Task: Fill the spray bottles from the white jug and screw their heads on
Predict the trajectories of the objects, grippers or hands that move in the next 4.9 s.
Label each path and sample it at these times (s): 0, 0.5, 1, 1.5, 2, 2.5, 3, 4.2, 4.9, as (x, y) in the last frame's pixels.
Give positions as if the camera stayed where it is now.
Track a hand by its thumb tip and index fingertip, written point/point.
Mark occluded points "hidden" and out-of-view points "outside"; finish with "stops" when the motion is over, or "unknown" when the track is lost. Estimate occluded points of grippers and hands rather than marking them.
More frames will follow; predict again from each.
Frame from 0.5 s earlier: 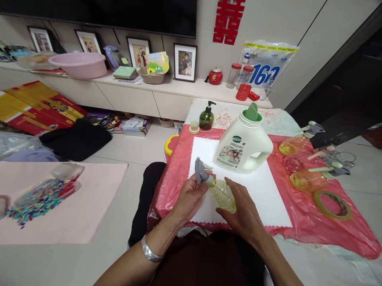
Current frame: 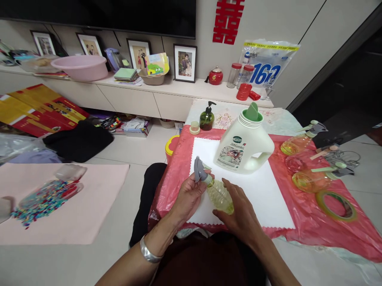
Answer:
ribbed clear yellow spray bottle: (221, 197) (218, 200) (216, 196) (219, 200) (218, 199) (219, 198) (219, 201) (216, 203) (215, 204)
grey and green trigger spray head: (201, 171) (198, 170) (196, 168) (197, 167) (197, 166) (194, 166) (197, 167) (200, 166) (201, 174)
left hand: (209, 183)/(210, 173) (206, 180)/(207, 172) (205, 179)/(203, 171) (202, 182)/(204, 173) (203, 179)/(202, 169) (201, 177)/(199, 169) (202, 181)/(203, 172) (204, 181)/(206, 173) (209, 183)/(208, 173)
right hand: (219, 209)/(222, 180) (215, 212)/(218, 181) (216, 206)/(220, 178) (214, 214)/(217, 183) (215, 211)/(220, 181) (217, 208)/(223, 181) (216, 212)/(220, 183) (212, 216)/(213, 185) (212, 218)/(210, 187)

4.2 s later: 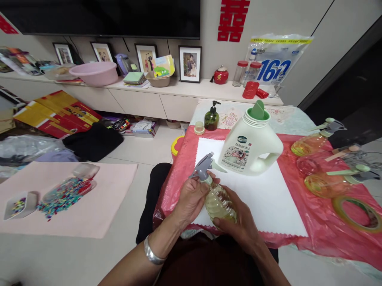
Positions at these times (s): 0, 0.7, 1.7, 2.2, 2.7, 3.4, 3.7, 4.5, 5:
ribbed clear yellow spray bottle: (220, 205) (219, 206) (217, 208) (220, 203) (216, 206) hidden hidden (227, 116) (231, 116)
grey and green trigger spray head: (204, 167) (204, 175) (203, 170) (207, 168) (205, 174) hidden hidden (236, 102) (238, 102)
left hand: (207, 182)/(210, 174) (212, 184)/(212, 174) (203, 185)/(215, 179) (200, 175)/(211, 176) (212, 189)/(211, 182) (206, 183)/(212, 176) (202, 182)/(208, 176) (201, 183)/(206, 177) (204, 180)/(206, 175)
right hand: (216, 219)/(218, 186) (216, 220)/(215, 188) (221, 225)/(212, 188) (217, 215)/(221, 185) (218, 219)/(223, 186) unknown

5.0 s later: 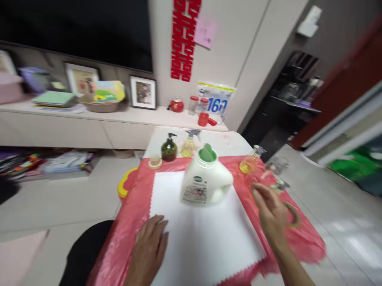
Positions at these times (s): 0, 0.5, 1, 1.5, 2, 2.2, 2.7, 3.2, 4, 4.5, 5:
round clear yellow spray bottle: hidden (271, 198) (271, 202) (236, 250) outside outside outside (244, 223) (233, 149) (235, 143) (237, 137)
grey and green trigger spray head: (281, 186) (281, 187) (296, 193) (266, 220) outside outside (196, 284) (106, 235) (141, 246) stops
left hand: (164, 233)/(167, 223) (166, 234)/(167, 223) (166, 235)/(166, 227) (181, 252)/(188, 239) outside outside/(201, 280) outside/(197, 270) (125, 246)/(125, 227) (149, 262)/(153, 238) stops
right hand: (255, 191)/(255, 185) (269, 202)/(289, 195) (271, 203)/(277, 194) outside/(233, 220) outside/(190, 267) outside/(187, 263) outside/(190, 249) (234, 236)/(239, 201) (243, 155)/(229, 137) (246, 148)/(226, 135) (248, 143)/(226, 131)

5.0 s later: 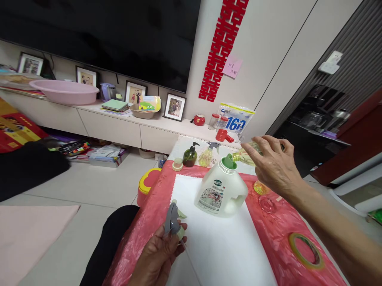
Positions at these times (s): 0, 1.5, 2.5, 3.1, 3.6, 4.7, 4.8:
round clear yellow spray bottle: (253, 153) (257, 147) (237, 234) (210, 249) (199, 254) (201, 258) (200, 257)
grey and green trigger spray head: (173, 220) (172, 222) (137, 205) (157, 213) (171, 222) (177, 224) (177, 224)
left hand: (179, 233)/(179, 222) (178, 235)/(178, 222) (147, 209)/(142, 209) (169, 223)/(162, 209) (181, 236)/(178, 220) (188, 240)/(184, 227) (188, 240)/(184, 226)
right hand: (263, 158)/(245, 146) (252, 154)/(240, 148) (236, 239)/(230, 213) (211, 261)/(208, 225) (196, 266)/(199, 225) (196, 273)/(199, 228) (196, 273)/(199, 228)

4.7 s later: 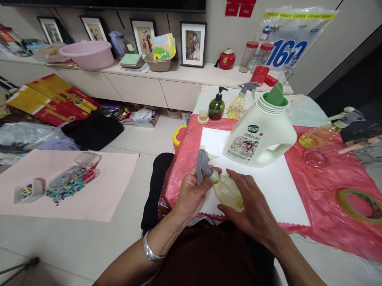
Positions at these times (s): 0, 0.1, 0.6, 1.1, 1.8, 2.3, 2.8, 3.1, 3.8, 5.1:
round clear yellow spray bottle: (229, 193) (228, 192) (229, 195) (230, 198) (228, 200) (227, 202) (226, 209) (225, 212) (224, 211) (224, 214)
grey and green trigger spray head: (204, 166) (204, 165) (204, 165) (205, 166) (206, 166) (205, 168) (207, 167) (210, 169) (210, 167) (208, 173)
left hand: (216, 179)/(212, 169) (215, 179)/(212, 168) (214, 180)/(213, 169) (214, 181)/(213, 169) (211, 181)/(212, 172) (213, 183)/(212, 176) (210, 183)/(210, 184) (211, 183)/(211, 180) (210, 179)/(216, 178) (214, 184)/(218, 174)
right hand: (224, 202)/(227, 171) (224, 202)/(227, 171) (223, 203)/(227, 172) (223, 204)/(228, 174) (220, 209)/(224, 177) (220, 215)/(221, 180) (223, 218)/(219, 182) (231, 218)/(218, 192) (231, 216)/(217, 189) (234, 215)/(216, 196)

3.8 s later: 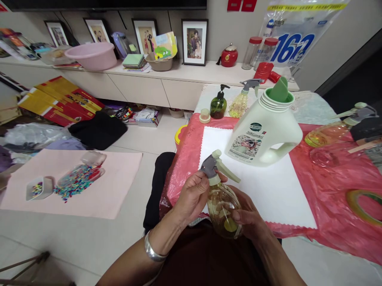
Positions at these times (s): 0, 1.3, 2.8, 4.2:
round clear yellow spray bottle: (225, 211) (226, 215) (226, 190) (229, 188)
grey and green trigger spray head: (211, 166) (209, 172) (234, 184) (231, 188)
left hand: (211, 179)/(217, 178) (215, 184)/(220, 173) (231, 190)/(234, 178) (230, 185)/(224, 173)
right hand: (233, 217)/(218, 189) (236, 216)/(217, 196) (253, 188)/(243, 180) (229, 189)/(231, 181)

